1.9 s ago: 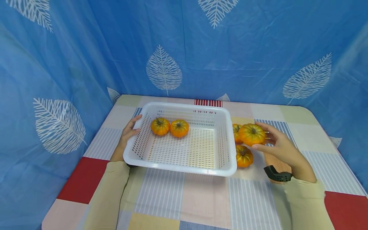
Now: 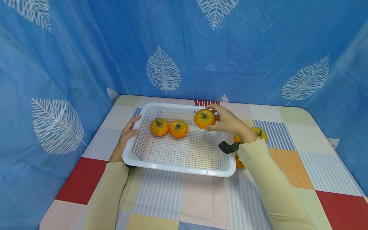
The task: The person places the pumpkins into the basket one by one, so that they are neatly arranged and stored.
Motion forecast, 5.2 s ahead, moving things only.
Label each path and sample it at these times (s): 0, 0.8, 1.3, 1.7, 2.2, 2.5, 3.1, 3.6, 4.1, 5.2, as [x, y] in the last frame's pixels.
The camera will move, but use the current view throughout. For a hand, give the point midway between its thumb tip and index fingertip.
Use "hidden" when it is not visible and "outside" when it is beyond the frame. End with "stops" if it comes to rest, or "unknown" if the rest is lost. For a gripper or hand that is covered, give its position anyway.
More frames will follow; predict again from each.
small orange pumpkin: [204, 119] [197, 124] [197, 130] stops
right hand: [207, 118] [200, 122] [199, 128] [200, 130] [202, 130] [202, 126] [201, 121] [212, 116] [232, 117] [263, 121]

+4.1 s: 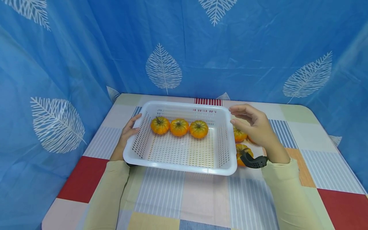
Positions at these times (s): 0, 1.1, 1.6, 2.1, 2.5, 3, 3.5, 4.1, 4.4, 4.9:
small orange pumpkin: [259, 135] [259, 135] [259, 135] [259, 135] [259, 135] [259, 135] [261, 133] [264, 126] [262, 123] [251, 124]
right hand: [233, 115] [265, 119] [268, 125] [266, 128] [263, 131] [262, 131] [265, 130] [269, 123] [267, 120] [254, 122]

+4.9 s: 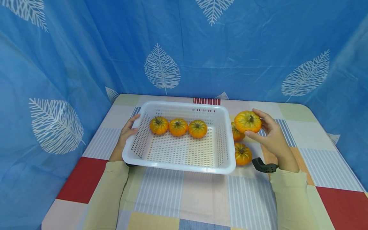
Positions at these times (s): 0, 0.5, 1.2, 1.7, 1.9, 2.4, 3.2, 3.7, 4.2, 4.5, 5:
small orange pumpkin: [248, 123] [231, 126] [207, 125] [189, 127] [182, 127] [171, 130] [157, 139] [155, 144] stops
right hand: [252, 121] [234, 125] [209, 124] [190, 126] [183, 126] [171, 129] [158, 138] [155, 142] [154, 143] [154, 142] [158, 138]

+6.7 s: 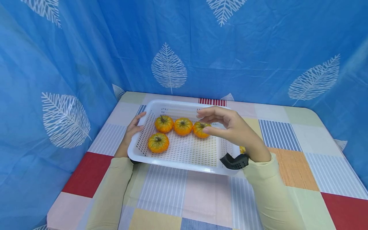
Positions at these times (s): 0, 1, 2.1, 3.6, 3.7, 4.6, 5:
small orange pumpkin: [247, 156] [247, 156] [247, 156] [248, 154] [249, 154] [255, 146] [254, 141]
right hand: [202, 123] [240, 136] [248, 147] [245, 153] [246, 153] [255, 144] [253, 139]

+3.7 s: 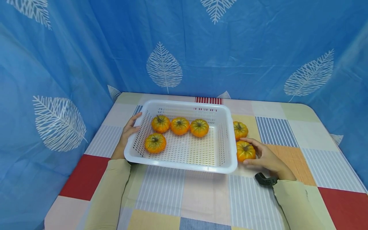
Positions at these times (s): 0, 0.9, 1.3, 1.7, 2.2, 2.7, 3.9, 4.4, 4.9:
small orange pumpkin: [246, 152] [252, 143] [250, 138] [244, 134] [228, 129] [209, 128] [183, 135] [178, 141] [176, 144]
right hand: [243, 150] [252, 142] [250, 137] [242, 132] [227, 128] [208, 126] [183, 133] [178, 140] [177, 143]

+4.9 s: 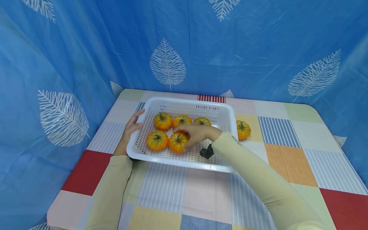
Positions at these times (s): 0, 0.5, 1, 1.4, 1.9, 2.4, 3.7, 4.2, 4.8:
right hand: [179, 141] [180, 142] [182, 140] [185, 135] [193, 127] [208, 119] [247, 119] [246, 124] [245, 127]

